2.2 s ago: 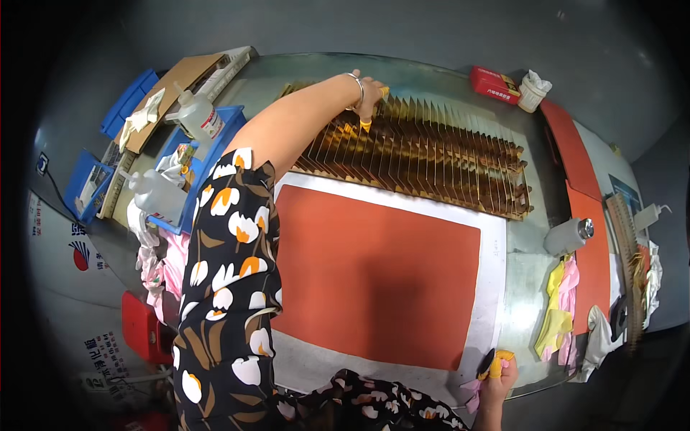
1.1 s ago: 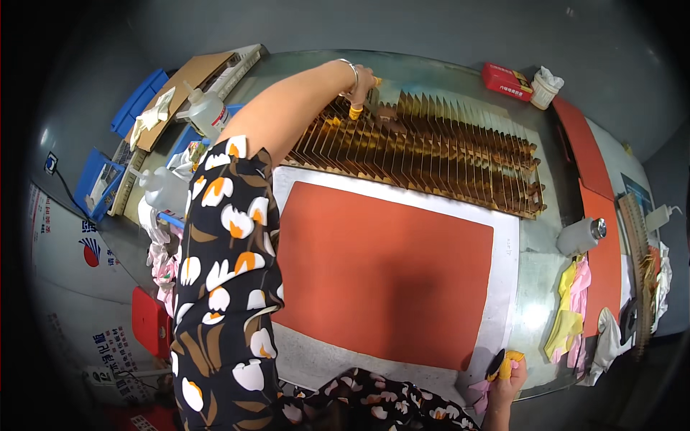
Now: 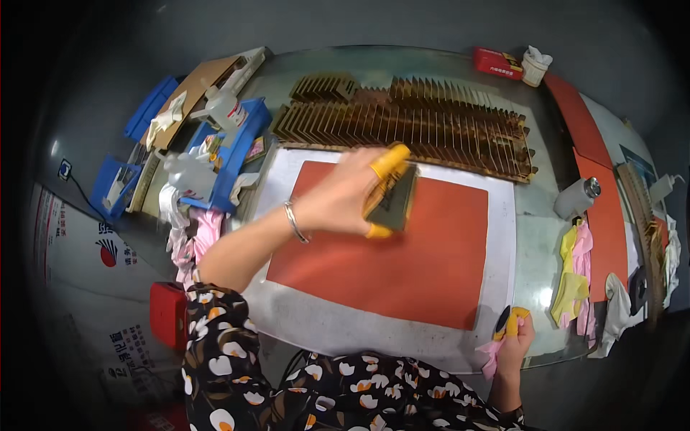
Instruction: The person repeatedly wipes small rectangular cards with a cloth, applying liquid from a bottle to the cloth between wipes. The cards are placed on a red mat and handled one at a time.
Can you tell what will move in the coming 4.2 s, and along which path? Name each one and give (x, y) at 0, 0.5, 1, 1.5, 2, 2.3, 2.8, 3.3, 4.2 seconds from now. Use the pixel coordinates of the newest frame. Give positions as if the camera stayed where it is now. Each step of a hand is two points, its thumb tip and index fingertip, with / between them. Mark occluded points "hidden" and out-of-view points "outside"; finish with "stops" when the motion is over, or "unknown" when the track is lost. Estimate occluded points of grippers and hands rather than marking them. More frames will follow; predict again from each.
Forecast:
pink cloth with round dark pad: (498, 337) (499, 324) (496, 325) (498, 326) (489, 329) (489, 331) (490, 328) (476, 294) (201, 161)
gold metal card: hidden hidden (397, 266) (397, 266) (399, 266) (389, 273) (369, 261) stops
gold metal card: hidden hidden hidden (310, 255) (304, 254) (304, 254) (304, 258) (305, 263) (275, 260)
gold metal card: hidden hidden hidden (296, 252) (325, 188) stops
left hand: (388, 231)/(405, 150) (419, 289)/(436, 226) (355, 289)/(361, 225) (302, 288)/(294, 218) (388, 295)/(398, 231) (382, 295)/(387, 235) (342, 292)/(340, 226) (321, 272)/(308, 224) (216, 185)/(196, 178)
right hand: (514, 313)/(509, 314) (521, 296)/(510, 298) (517, 297)/(504, 296) (518, 300)/(504, 300) (508, 303)/(496, 304) (506, 306)/(495, 307) (509, 302)/(497, 304) (487, 262)/(475, 261) (191, 134)/(182, 140)

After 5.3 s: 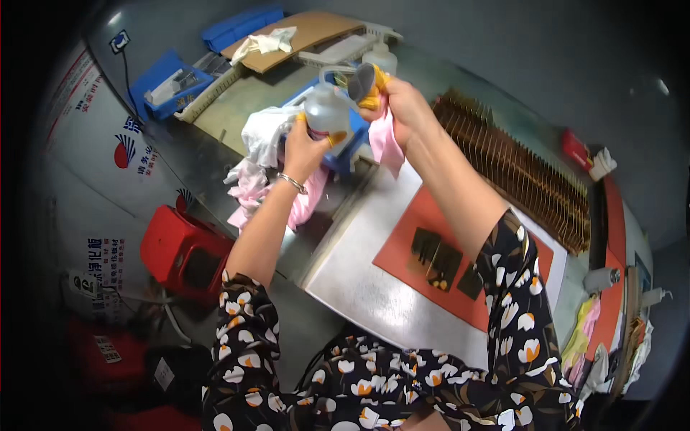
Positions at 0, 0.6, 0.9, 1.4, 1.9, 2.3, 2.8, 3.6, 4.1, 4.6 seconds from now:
pink cloth with round dark pad: (375, 106) (556, 316) (541, 320) (517, 294) (517, 293) (530, 287) (497, 327) (485, 280) (505, 275) (491, 293)
left hand: (341, 134)/(318, 117) (405, 269)/(424, 230) (392, 257)/(418, 215) (398, 270)/(408, 244) (380, 258)/(381, 229) (374, 257)/(370, 230) (377, 265)/(373, 239) (388, 269)/(385, 242) (388, 269)/(385, 242) (391, 272)/(390, 243)
right hand: (371, 80)/(367, 79) (563, 297)/(555, 301) (540, 315)/(537, 316) (519, 296)/(519, 293) (513, 303)/(512, 302) (524, 301)/(524, 301) (497, 334)/(500, 334) (490, 278)/(490, 278) (503, 287)/(503, 286) (495, 296)/(494, 295)

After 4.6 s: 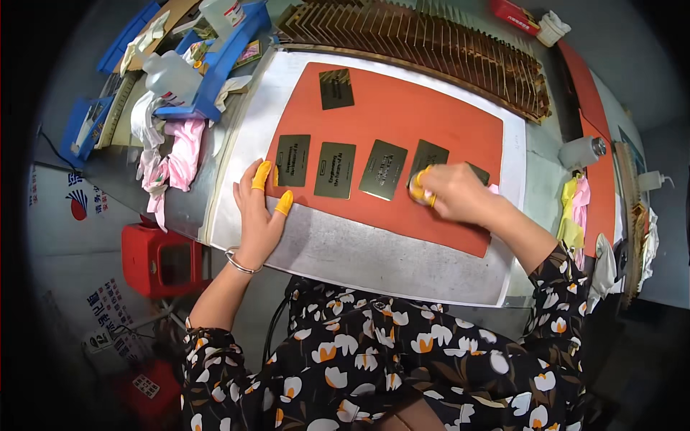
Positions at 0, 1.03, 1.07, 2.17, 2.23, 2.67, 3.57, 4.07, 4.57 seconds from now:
pink cloth with round dark pad: (420, 187) (384, 166) (378, 178) (415, 206) (409, 194) (334, 161) (363, 130) (338, 130) (365, 53)
left hand: (286, 196)/(270, 165) (367, 247)/(363, 206) (367, 246)/(363, 206) (325, 243)/(327, 212) (323, 242)/(326, 211) (329, 232)/(319, 194) (326, 230)/(318, 194) (324, 229)/(316, 199) (157, 129)/(137, 120)
right hand: (427, 191)/(425, 190) (393, 157)/(394, 157) (390, 171)/(391, 170) (414, 209)/(417, 201) (408, 198)/(415, 191) (335, 157)/(338, 150) (358, 146)/(359, 145) (335, 148)/(339, 146) (353, 12)/(340, 20)

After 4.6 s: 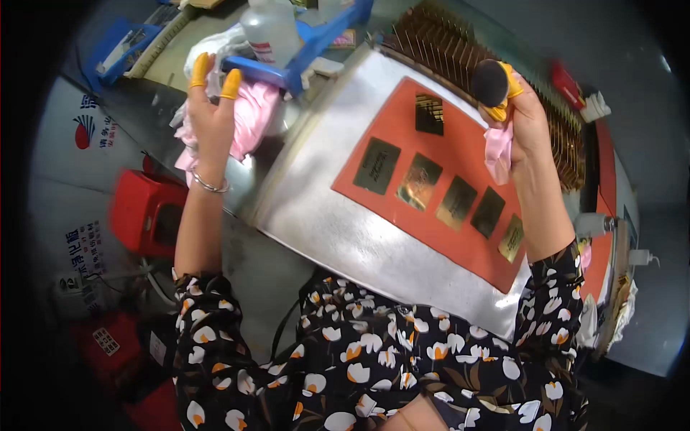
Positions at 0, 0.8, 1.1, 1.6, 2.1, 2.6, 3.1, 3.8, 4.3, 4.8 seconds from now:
pink cloth with round dark pad: (494, 110) (321, 12) (322, 8) (320, 8) (429, 86) (376, 158) (393, 155) (377, 231) (463, 141) (442, 127)
left hand: (240, 77)/(216, 56) (303, 41)/(271, 32) (302, 41)/(271, 32) (299, 43)/(269, 32) (310, 150)/(294, 107) (354, 229)/(354, 185) (354, 227)/(354, 184) (334, 210)/(333, 173) (409, 131)/(402, 85) (394, 117)/(397, 89)
right hand: (498, 72)/(486, 74) outside outside outside (410, 69)/(409, 80) (378, 154)/(377, 152) (393, 164)/(392, 166) (384, 223)/(381, 221) (459, 137)/(463, 140) (444, 125)/(443, 124)

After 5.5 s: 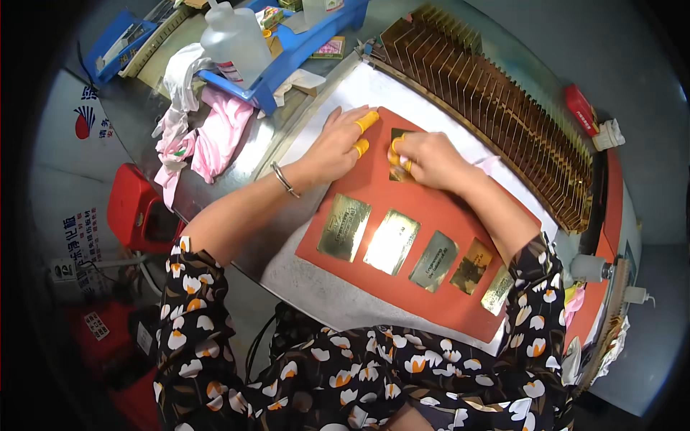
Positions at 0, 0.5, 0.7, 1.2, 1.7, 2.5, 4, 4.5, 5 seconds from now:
pink cloth with round dark pad: (399, 155) (417, 169) (404, 166) (409, 157) (526, 343) (502, 347) stops
gold metal card: (391, 241) (391, 241) (391, 241) (391, 241) (391, 241) (391, 241) (391, 241) (391, 241) (406, 249)
left hand: (363, 147)/(375, 117) (350, 142)/(376, 119) (350, 140)/(375, 118) (358, 136)/(376, 116) (477, 303)/(508, 245) (476, 296)/(513, 247) (412, 273)/(445, 233) (411, 290)/(441, 240) (399, 275)/(439, 216)
right hand: (407, 154)/(402, 149) (425, 165)/(425, 161) (412, 162)/(410, 155) (422, 159)/(422, 157) (537, 327)/(533, 327) (513, 327)/(510, 328) (520, 327)/(517, 325) stops

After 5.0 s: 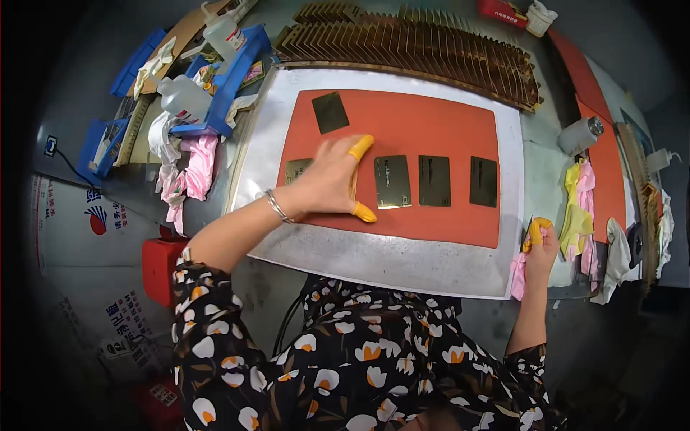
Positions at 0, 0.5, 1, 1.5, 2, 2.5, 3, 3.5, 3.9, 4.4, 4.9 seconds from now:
pink cloth with round dark pad: (524, 255) (525, 256) (528, 254) (527, 255) (529, 253) (526, 249) (272, 59) (200, 72) (199, 70) (198, 73) (233, 70)
gold metal card: (298, 172) (302, 183) (305, 193) stops
gold metal card: (330, 112) (330, 112) (330, 112) (330, 112) (338, 116) (317, 117) (312, 134) stops
left hand: (365, 210)/(371, 143) (351, 205)/(362, 148) (307, 216)/(302, 166) (295, 216)/(297, 160) (347, 131)/(331, 102) (319, 138)/(320, 94) (206, 117)/(166, 114) (209, 100)/(187, 99) (210, 100)/(190, 100) (209, 104)/(193, 103) (206, 99)/(196, 102)
right hand: (534, 223)/(530, 223) (536, 223)/(533, 221) (538, 223)/(536, 220) (539, 224)/(536, 220) (540, 225)/(538, 222) (533, 214)/(533, 211) (265, 33)/(256, 37) (193, 50)/(186, 52) (196, 54)/(184, 52) (192, 55)/(184, 55) (234, 44)/(228, 48)

